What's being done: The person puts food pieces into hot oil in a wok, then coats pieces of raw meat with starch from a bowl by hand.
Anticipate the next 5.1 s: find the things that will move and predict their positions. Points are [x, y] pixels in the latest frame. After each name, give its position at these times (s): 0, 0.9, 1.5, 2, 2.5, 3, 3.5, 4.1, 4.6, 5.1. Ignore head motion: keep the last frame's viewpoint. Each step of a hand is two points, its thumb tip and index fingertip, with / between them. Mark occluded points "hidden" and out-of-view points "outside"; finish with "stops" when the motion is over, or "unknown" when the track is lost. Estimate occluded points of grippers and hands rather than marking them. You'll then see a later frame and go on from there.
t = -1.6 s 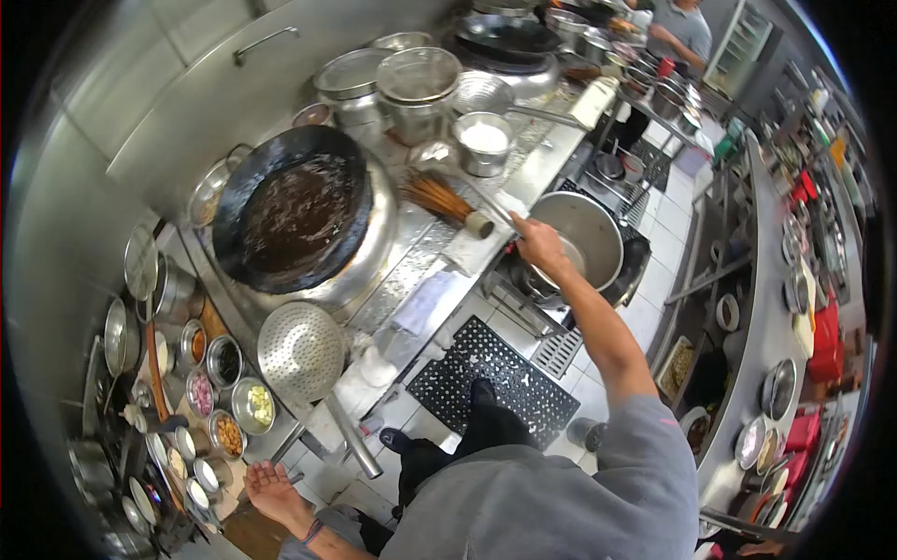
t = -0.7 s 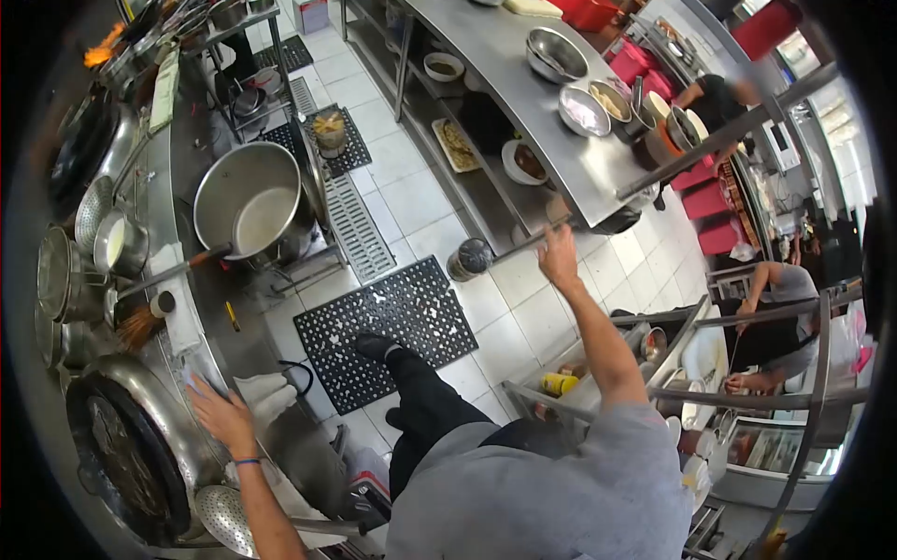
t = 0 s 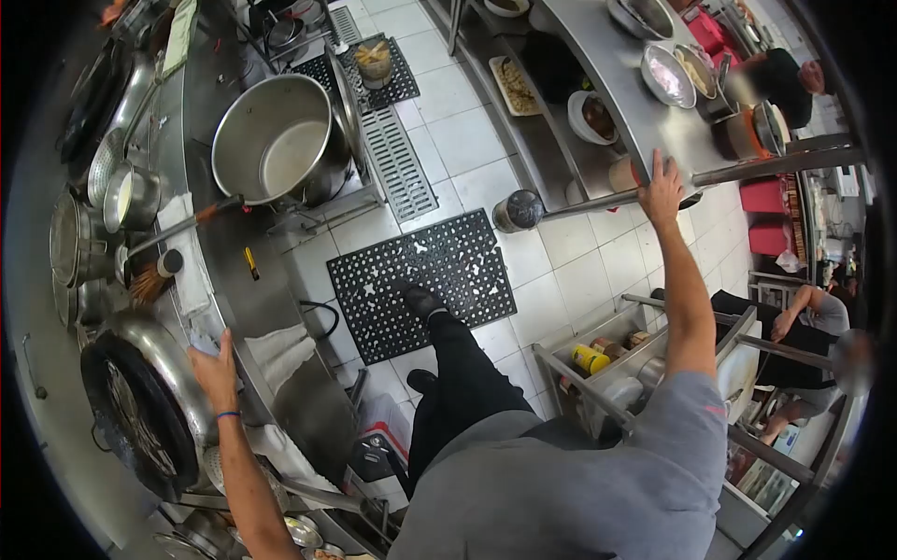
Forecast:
jar with black lid and green label: [517, 211] [517, 211] [517, 211] [517, 211] [517, 211] [515, 213] [523, 178] [491, 189] [494, 178] [541, 152]
left hand: [223, 331]/[197, 346] [226, 330]/[193, 340] [225, 333]/[190, 343] [218, 335]/[177, 339] [433, 206]/[419, 194] [515, 207]/[505, 199] [526, 182]/[516, 159] [489, 170]/[472, 166] [506, 179]/[492, 166] [507, 167]/[503, 162]
right hand: [644, 186]/[658, 149] [638, 182]/[658, 151] [641, 173]/[666, 148] [649, 168]/[668, 151] [518, 223]/[533, 221] [525, 201]/[537, 208] [533, 187]/[549, 185] [516, 179]/[542, 186] [510, 187]/[517, 184] [562, 161]/[558, 164]

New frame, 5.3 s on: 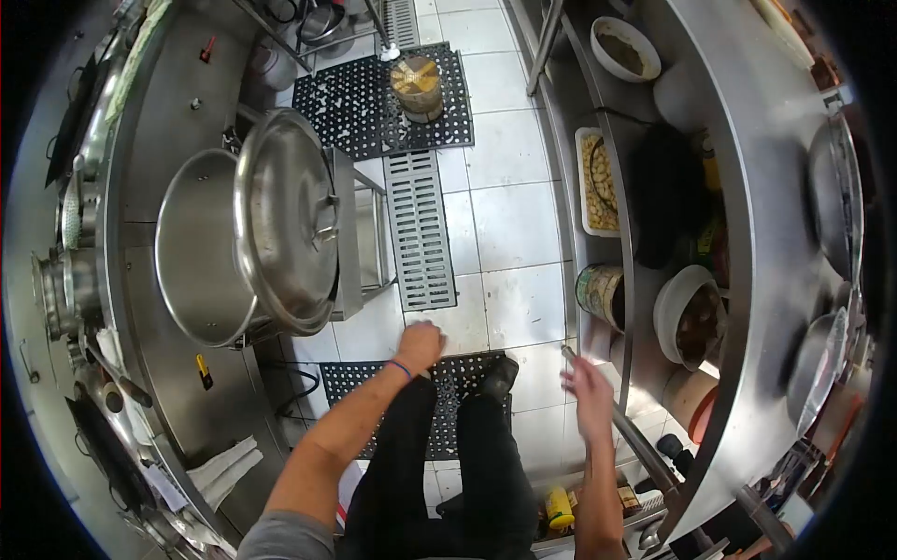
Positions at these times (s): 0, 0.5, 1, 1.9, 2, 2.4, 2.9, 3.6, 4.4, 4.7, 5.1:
large steel stockpot: [207, 252] [207, 252] [207, 252] [413, 359] [450, 373] [564, 467] [446, 365] [452, 359] [545, 392] stops
large steel pot lid: [287, 221] [287, 221] [287, 221] [511, 317] [543, 329] [666, 406] [587, 338] [583, 328] [653, 372] [660, 376] [669, 390]
steel burner stand: [357, 235] [356, 227] [363, 230] [485, 268] [499, 283] hidden hidden hidden [486, 271] [471, 285] [463, 349]
left hand: [440, 338]/[433, 339] [368, 277]/[365, 270] [376, 294]/[370, 290] [518, 349]/[511, 343] [537, 360]/[530, 350] [559, 465]/[557, 451] [358, 391]/[361, 386] [410, 280]/[428, 290] [451, 285]/[470, 295] [438, 316]/[455, 326] [300, 478]/[292, 462]
right hand: [579, 369]/[579, 356] [721, 499]/[781, 470] [715, 491]/[768, 468] [714, 485]/[773, 469] [715, 486]/[772, 467] [724, 489]/[773, 472] [725, 486]/[768, 467] [729, 481]/[769, 461] stops

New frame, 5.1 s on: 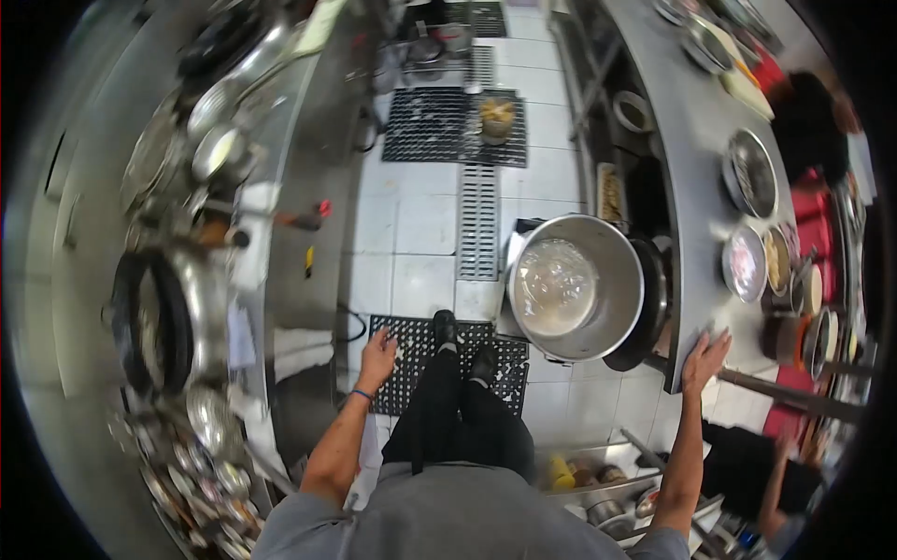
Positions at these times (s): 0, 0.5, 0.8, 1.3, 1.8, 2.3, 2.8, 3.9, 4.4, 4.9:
left hand: [392, 341]/[385, 330] [268, 351]/[239, 334] [253, 347]/[220, 333] stops
right hand: [707, 336]/[728, 329] [680, 347]/[715, 332] [668, 355]/[703, 340] [668, 351]/[702, 339] [667, 352]/[701, 340] [668, 352]/[701, 340] stops

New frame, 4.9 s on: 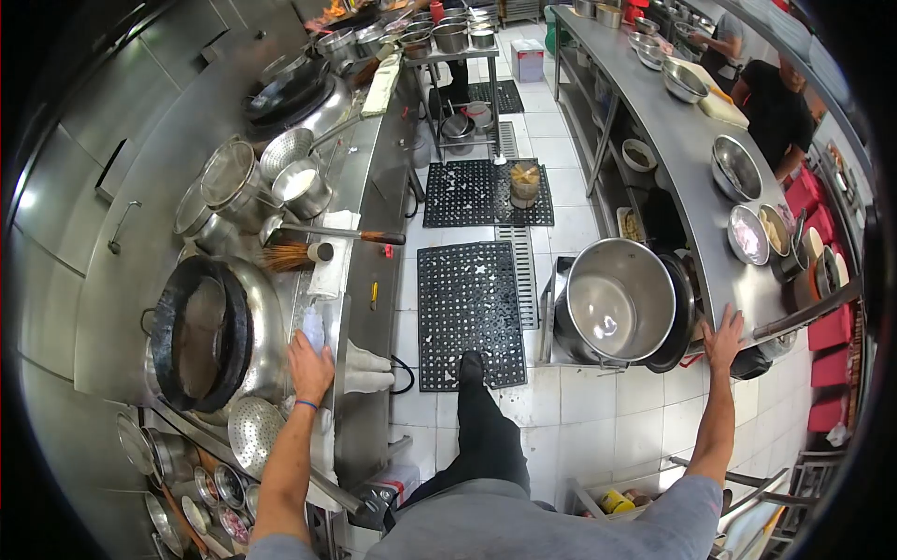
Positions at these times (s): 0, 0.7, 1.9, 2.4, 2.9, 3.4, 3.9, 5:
left hand: [324, 350]/[296, 331] [329, 348]/[299, 326] [328, 349]/[300, 329] [312, 334]/[278, 320] [378, 182]/[385, 194] [369, 155]/[378, 168] [401, 129]/[403, 141] [420, 117]/[417, 125]
right hand: [708, 327]/[731, 303] [710, 328]/[731, 302] [707, 325]/[730, 301] [707, 326]/[731, 302] [689, 276]/[714, 252] [651, 162]/[667, 147] [649, 147]/[659, 125] [651, 149]/[658, 125]

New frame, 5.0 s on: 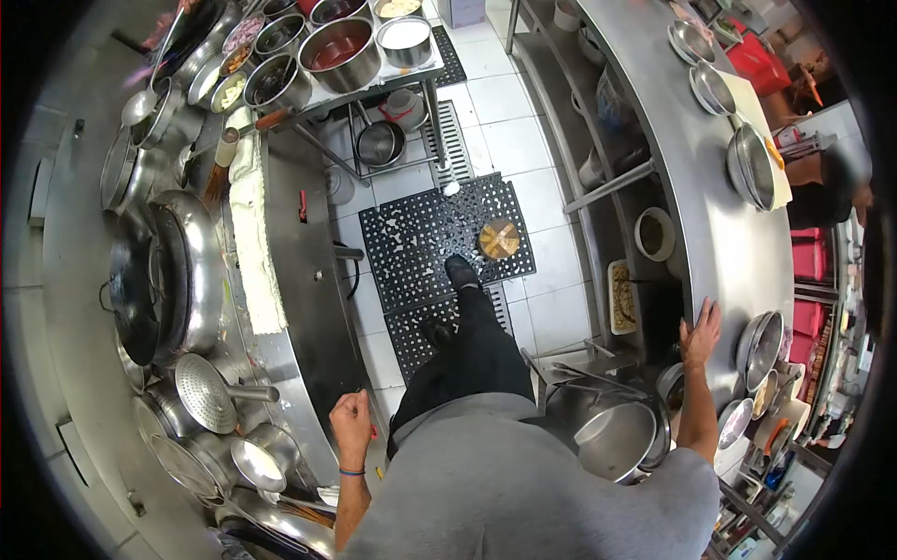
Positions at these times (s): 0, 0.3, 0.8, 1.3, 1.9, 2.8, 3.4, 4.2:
left hand: [364, 393]/[365, 406] [369, 396]/[369, 406] [372, 383]/[372, 395] [369, 381]/[365, 394] [353, 367]/[353, 373] [388, 427]/[393, 428] [382, 475]/[384, 470] outside
right hand: [687, 322]/[710, 298] [686, 324]/[710, 299] [686, 327]/[712, 301] [684, 327]/[711, 303] [627, 321]/[643, 293] [457, 250]/[457, 243] [423, 310]/[422, 302] [387, 369]/[387, 359]

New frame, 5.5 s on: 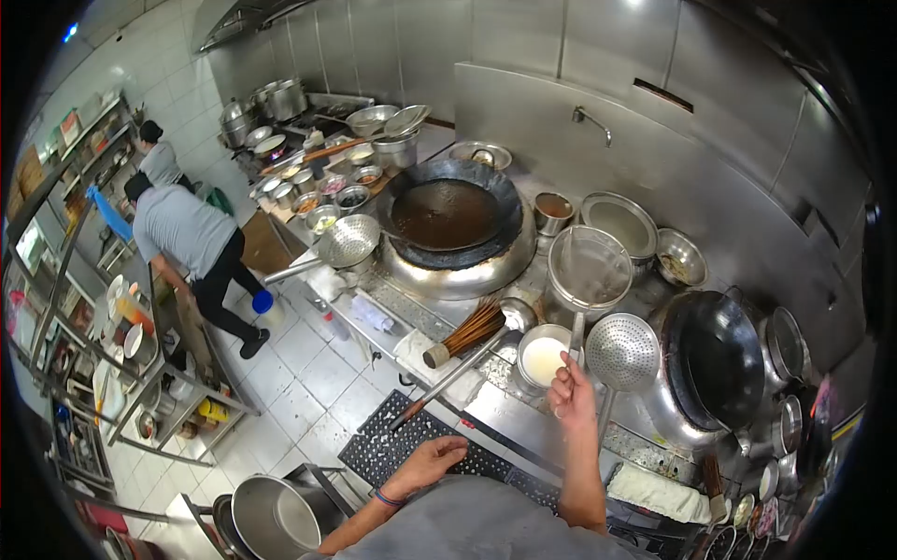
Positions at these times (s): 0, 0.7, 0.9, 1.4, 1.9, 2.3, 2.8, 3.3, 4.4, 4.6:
long steel ladle with wooden handle: [464, 367] [464, 367] [464, 367] [462, 371] [481, 356] [481, 356] [481, 356] [481, 356] hidden hidden
bamboo wok brush: [467, 333] [467, 333] [467, 333] [467, 333] [464, 333] [473, 332] [470, 330] [459, 340] [560, 461] [599, 511]
left hand: [464, 452]/[467, 444] [443, 482]/[440, 472] [424, 469]/[422, 457] [297, 413]/[299, 406] [297, 387]/[300, 380] [331, 401]/[337, 391] [379, 443]/[383, 431] [399, 444]/[404, 432] [516, 499]/[529, 503] [528, 553]/[562, 545]
right hand: [575, 360]/[563, 354] [578, 365]/[569, 356] [589, 363]/[566, 353] [395, 409]/[422, 404] [402, 362]/[428, 354] [410, 356]/[440, 342] [430, 360]/[452, 343] [454, 366]/[460, 359] [525, 536]/[566, 523] outside

